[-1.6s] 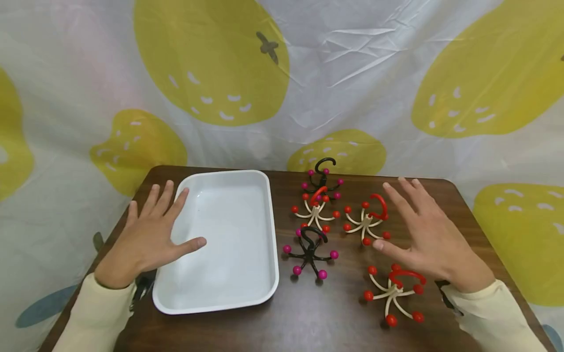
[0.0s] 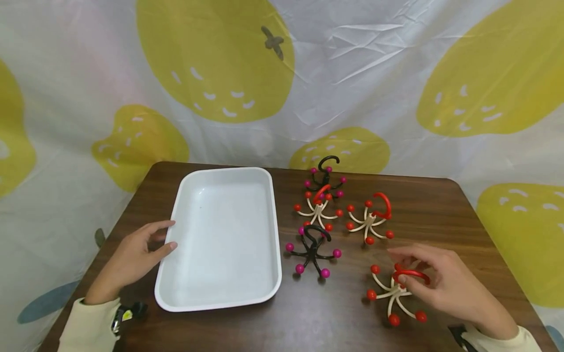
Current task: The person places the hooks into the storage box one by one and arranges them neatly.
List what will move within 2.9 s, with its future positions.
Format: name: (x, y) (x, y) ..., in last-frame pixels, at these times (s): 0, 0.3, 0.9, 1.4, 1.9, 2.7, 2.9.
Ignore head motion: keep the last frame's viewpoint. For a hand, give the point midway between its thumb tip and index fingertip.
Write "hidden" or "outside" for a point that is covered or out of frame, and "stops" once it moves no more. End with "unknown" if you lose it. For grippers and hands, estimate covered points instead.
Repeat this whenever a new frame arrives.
cream multi-prong hook with red balls: (396, 290) (396, 289) (395, 289) (392, 281) (384, 266) (354, 225) (341, 216)
right hand: (390, 261) (396, 267) (398, 268) (398, 260) (395, 241) (361, 197) (346, 185)

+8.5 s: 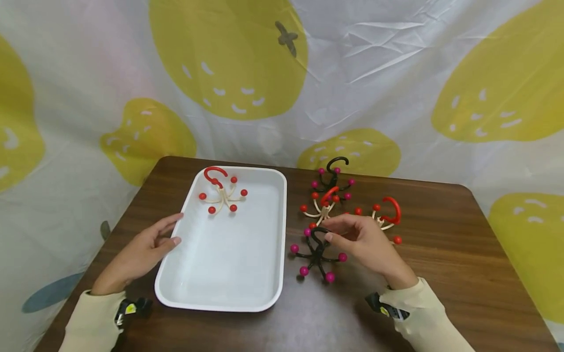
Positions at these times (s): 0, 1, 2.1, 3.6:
black multi-prong hook with pink balls: (317, 253) (319, 251) (318, 230) (276, 193)
right hand: (325, 228) (327, 226) (326, 204) (281, 163)

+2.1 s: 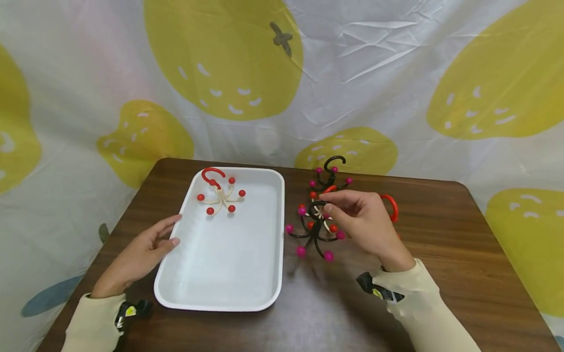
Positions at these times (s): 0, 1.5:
black multi-prong hook with pink balls: (316, 229) (274, 192)
right hand: (323, 203) (278, 163)

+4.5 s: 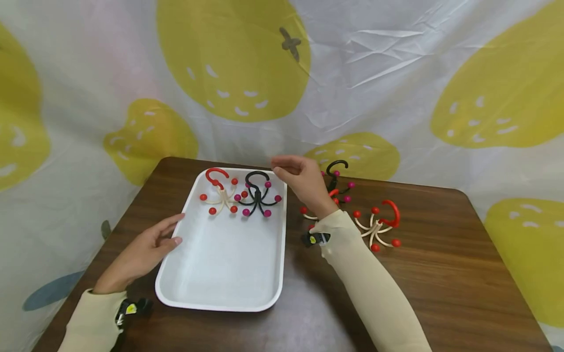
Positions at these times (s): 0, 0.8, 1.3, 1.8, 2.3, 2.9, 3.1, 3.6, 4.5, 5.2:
cream multi-prong hook with red balls: (323, 212) (323, 212) (323, 212) (328, 212) (327, 213) (327, 213) (327, 212) (326, 208) (308, 210) (282, 211)
right hand: (276, 166) (314, 173) (333, 179) (331, 188) (330, 191) (330, 189) (330, 188) (330, 182) (311, 181) (280, 181)

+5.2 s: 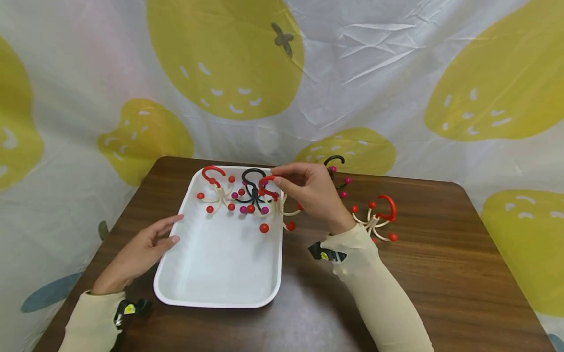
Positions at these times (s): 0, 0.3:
cream multi-prong hook with red balls: (277, 206) (263, 209)
right hand: (276, 178) (260, 182)

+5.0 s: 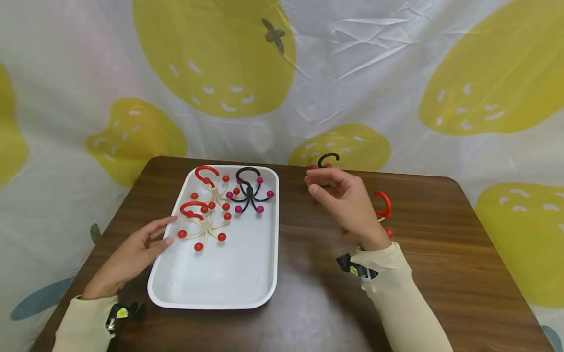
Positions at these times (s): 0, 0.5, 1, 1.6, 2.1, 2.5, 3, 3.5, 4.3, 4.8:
cream multi-prong hook with red balls: (378, 214) (378, 214) (378, 214) (368, 219) (371, 220) (371, 220) (369, 221) (365, 219) (358, 210) (349, 208)
right hand: (310, 181) (342, 181) (377, 179) (380, 198) (382, 200) (383, 199) (382, 198) (380, 196) (370, 188) (360, 183)

